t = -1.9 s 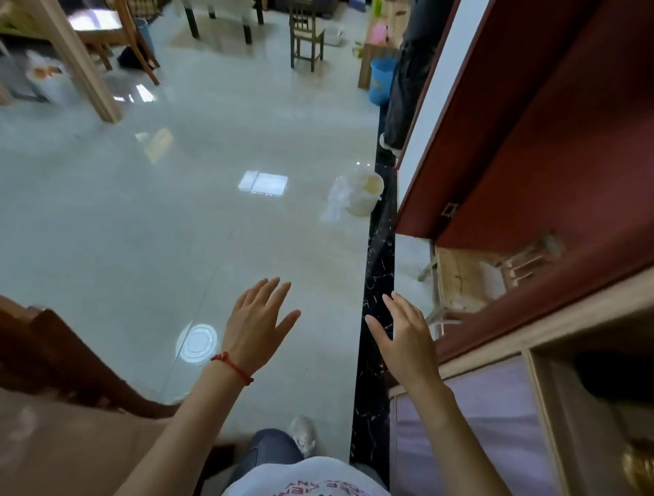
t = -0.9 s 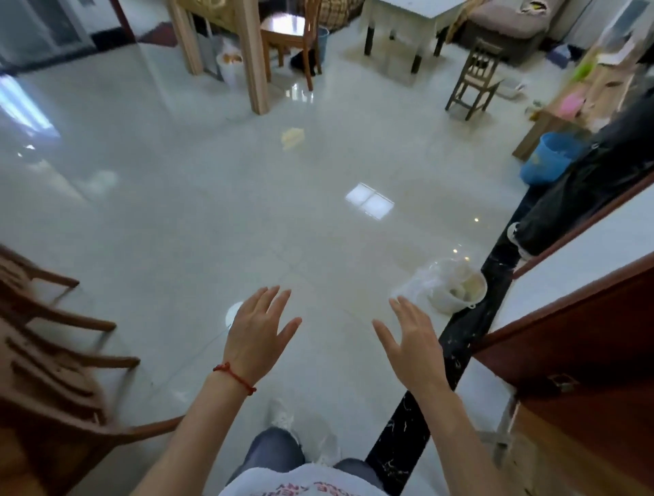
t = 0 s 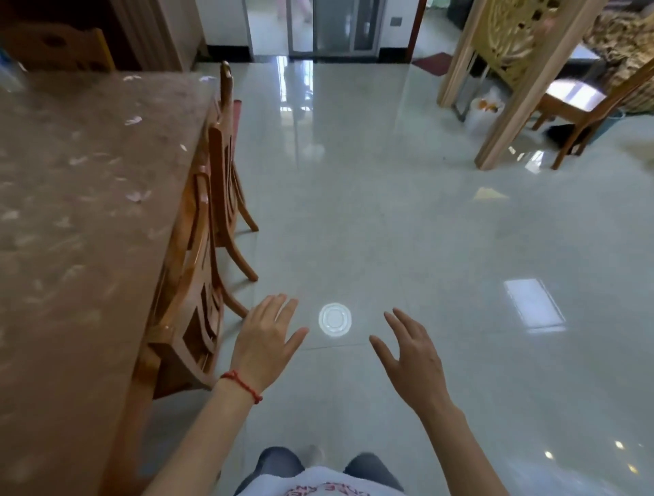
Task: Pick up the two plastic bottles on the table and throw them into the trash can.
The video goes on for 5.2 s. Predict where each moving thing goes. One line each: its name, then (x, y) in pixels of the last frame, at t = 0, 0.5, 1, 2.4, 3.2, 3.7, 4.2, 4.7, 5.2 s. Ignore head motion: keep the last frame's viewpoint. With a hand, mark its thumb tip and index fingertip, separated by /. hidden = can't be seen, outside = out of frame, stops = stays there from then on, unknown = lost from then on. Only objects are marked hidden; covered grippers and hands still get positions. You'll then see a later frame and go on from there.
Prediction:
left hand: (308, 326)/(291, 302) (322, 220)/(311, 204) (323, 133)/(312, 121) (277, 22)/(267, 23) (218, 5)/(207, 6) outside/(178, 4) (147, 0)/(133, 4) outside/(80, 3) outside
right hand: (372, 339)/(384, 312) (375, 224)/(384, 210) (365, 122)/(370, 113) (300, 16)/(302, 15) outside outside outside outside outside

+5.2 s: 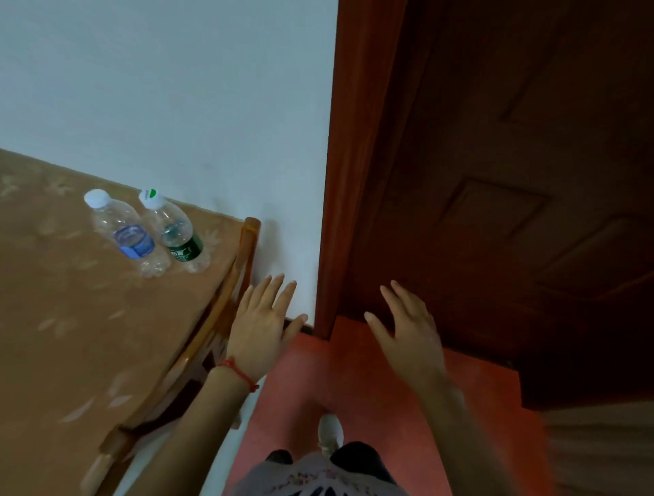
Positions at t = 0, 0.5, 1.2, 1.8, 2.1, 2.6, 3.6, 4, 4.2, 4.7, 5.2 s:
clear plastic bottle with blue label: (131, 237) (131, 237) (131, 237) (131, 237) (131, 237) (133, 237) (57, 298) outside outside outside outside
clear plastic bottle with green label: (178, 236) (178, 236) (178, 236) (181, 235) (179, 236) (189, 231) (142, 252) (76, 288) (30, 334) outside outside
left hand: (308, 307)/(291, 282) (253, 275)/(224, 264) (165, 256)/(140, 254) (113, 250)/(94, 263) (116, 257)/(86, 257) (127, 222)/(83, 222) (51, 279)/outside outside outside outside outside
right hand: (367, 311)/(381, 283) (303, 261)/(303, 234) (214, 229)/(212, 203) (162, 233)/(165, 199) (160, 232)/(162, 205) (173, 209)/(173, 193) (124, 230)/(117, 214) (53, 271)/(39, 254) (1, 325)/outside outside outside

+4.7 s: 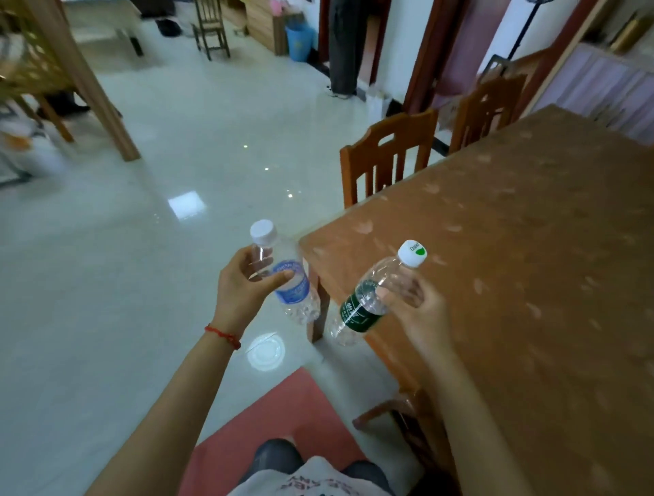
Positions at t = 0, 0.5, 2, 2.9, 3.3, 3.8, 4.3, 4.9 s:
clear plastic bottle with blue label: (288, 276) (144, 337) (67, 184) (148, 87) (197, 75) (272, 75) (334, 60) (391, 48)
clear plastic bottle with green label: (373, 297) (221, 306) (121, 148) (174, 76) (215, 69) (286, 64) (347, 54) (409, 37)
left hand: (288, 272)/(269, 249) (133, 323)/(103, 309) (48, 152)/(35, 150) (145, 62)/(144, 58) (198, 53)/(202, 50) (275, 56)/(280, 53) (340, 41)/(344, 38) (399, 31)/(402, 29)
right hand: (375, 293)/(390, 273) (218, 297)/(227, 268) (124, 140)/(129, 127) (177, 69)/(191, 67) (221, 67)/(235, 67) (292, 65)/(304, 64) (353, 53)/(364, 57) (415, 37)/(424, 41)

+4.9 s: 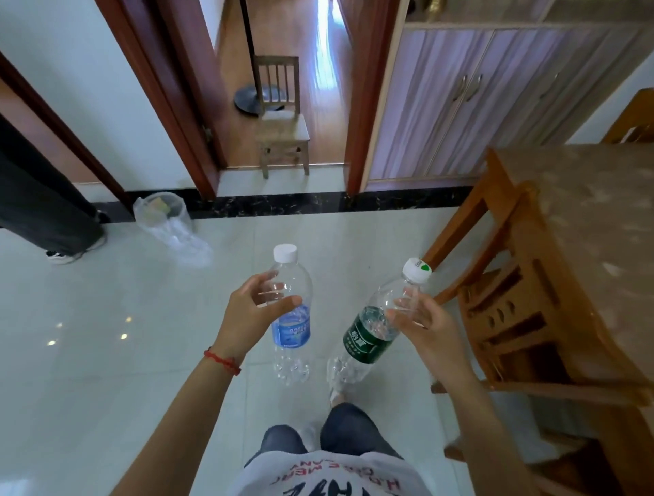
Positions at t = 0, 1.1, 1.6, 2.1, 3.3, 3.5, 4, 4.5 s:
clear plastic bottle with blue label: (290, 318) (356, 79) (418, 45) (490, 49) outside outside outside outside
clear plastic bottle with green label: (375, 326) (399, 89) (450, 72) (517, 68) outside outside outside outside
left hand: (295, 296)/(280, 269) (363, 67)/(359, 57) (429, 37)/(427, 33) (502, 42)/(508, 38) outside outside outside outside
right hand: (385, 310)/(397, 289) (404, 81)/(413, 77) (460, 62)/(466, 66) (529, 63)/(535, 66) outside outside outside outside

